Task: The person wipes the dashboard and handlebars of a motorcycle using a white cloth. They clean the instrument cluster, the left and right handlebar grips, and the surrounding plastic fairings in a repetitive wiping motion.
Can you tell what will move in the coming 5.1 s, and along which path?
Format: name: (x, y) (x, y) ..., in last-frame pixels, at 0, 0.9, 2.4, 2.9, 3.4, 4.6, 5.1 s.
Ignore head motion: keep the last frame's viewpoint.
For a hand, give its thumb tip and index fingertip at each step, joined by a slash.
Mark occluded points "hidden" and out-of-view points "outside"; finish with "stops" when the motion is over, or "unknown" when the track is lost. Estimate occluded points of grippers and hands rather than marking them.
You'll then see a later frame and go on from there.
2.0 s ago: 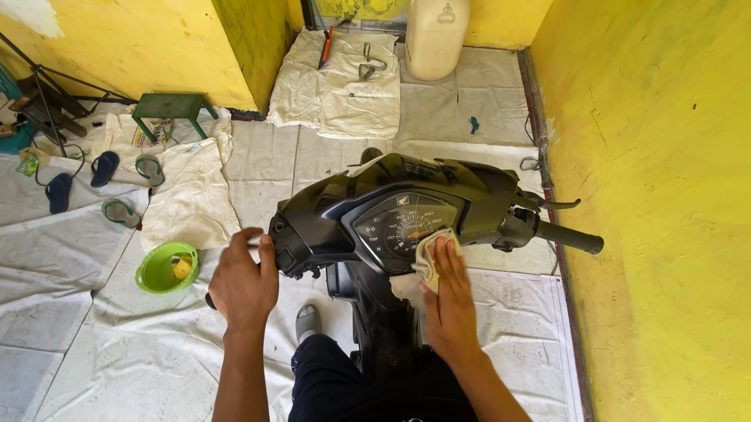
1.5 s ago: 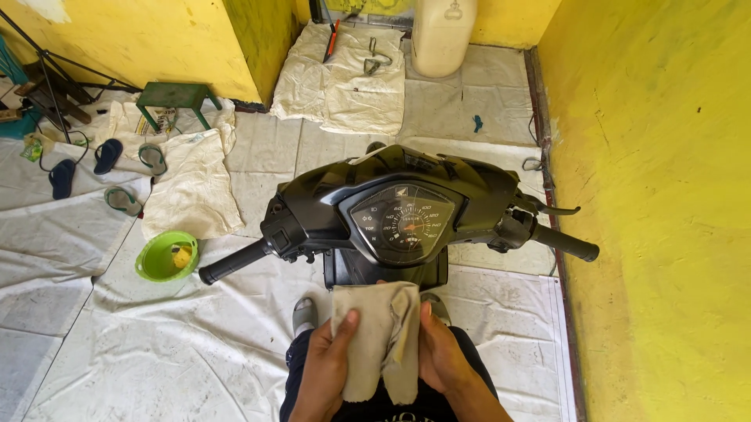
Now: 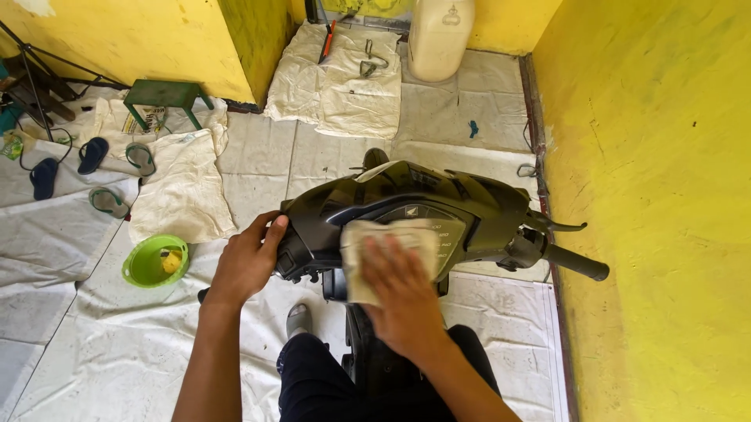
white wiping cloth: (388, 257) (404, 242) (342, 239) (470, 215) (370, 238) (313, 223) (316, 227)
left hand: (283, 218)/(279, 216) (311, 250)/(278, 213) (291, 232)/(272, 213) (280, 226)/(273, 214) (278, 225)/(271, 212) (284, 242)/(278, 208) (265, 231)/(272, 216)
right hand: (359, 307)/(359, 257) (367, 273)/(383, 233) (314, 286)/(320, 228) (423, 252)/(445, 209) (344, 278)/(342, 228) (288, 268)/(280, 216) (285, 262)/(293, 219)

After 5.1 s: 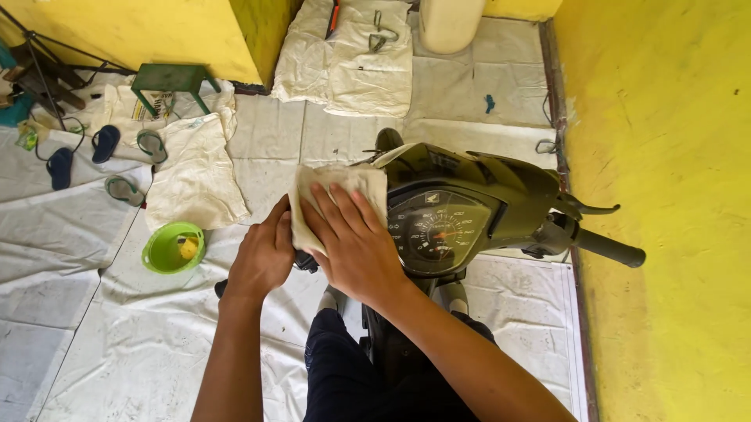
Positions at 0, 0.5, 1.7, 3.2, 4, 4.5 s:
white wiping cloth: (338, 209) (504, 216) (513, 210) (355, 227) (379, 229) (522, 223)
left hand: (285, 213)/(290, 197) (293, 208)/(292, 191) (287, 213)/(295, 222) (279, 199)/(292, 194) (280, 198)/(292, 192) (284, 204)/(289, 197)
right hand: (307, 246)/(313, 201) (454, 241)/(492, 203) (460, 249)/(479, 205) (341, 283)/(320, 236) (353, 282)/(344, 225) (486, 251)/(499, 221)

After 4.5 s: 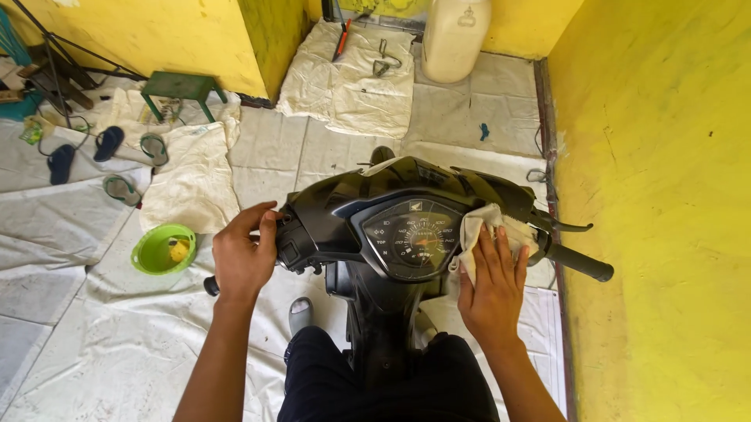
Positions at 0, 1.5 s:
white wiping cloth: (494, 239) (474, 238)
right hand: (460, 265)/(473, 236) (431, 262)/(452, 226)

